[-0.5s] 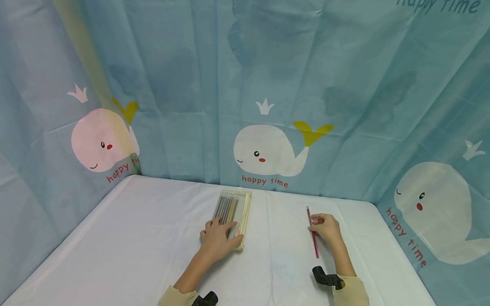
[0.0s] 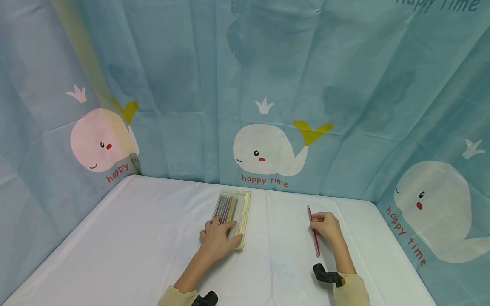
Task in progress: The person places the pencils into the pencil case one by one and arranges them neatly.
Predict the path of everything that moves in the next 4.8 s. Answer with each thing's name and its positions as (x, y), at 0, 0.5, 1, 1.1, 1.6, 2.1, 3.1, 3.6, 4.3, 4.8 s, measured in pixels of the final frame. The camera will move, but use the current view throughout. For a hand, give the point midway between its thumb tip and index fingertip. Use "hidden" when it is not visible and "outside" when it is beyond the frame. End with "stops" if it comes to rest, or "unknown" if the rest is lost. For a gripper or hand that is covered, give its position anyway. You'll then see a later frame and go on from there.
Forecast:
red pencil: (314, 231) (312, 230) (308, 228) (306, 228) (301, 228) (295, 227) (280, 227) (275, 227) (262, 225) (255, 223)
right hand: (308, 224) (308, 222) (304, 220) (303, 220) (297, 220) (290, 219) (275, 218) (268, 218) (256, 216) (249, 214)

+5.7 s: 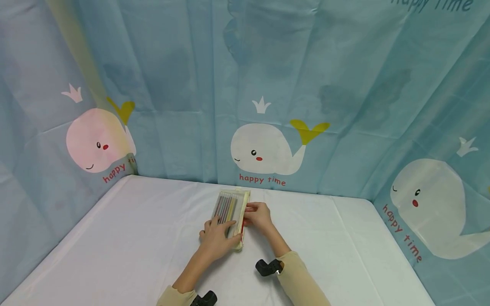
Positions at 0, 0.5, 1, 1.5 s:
right hand: (237, 211) (237, 211) (245, 213) (257, 213)

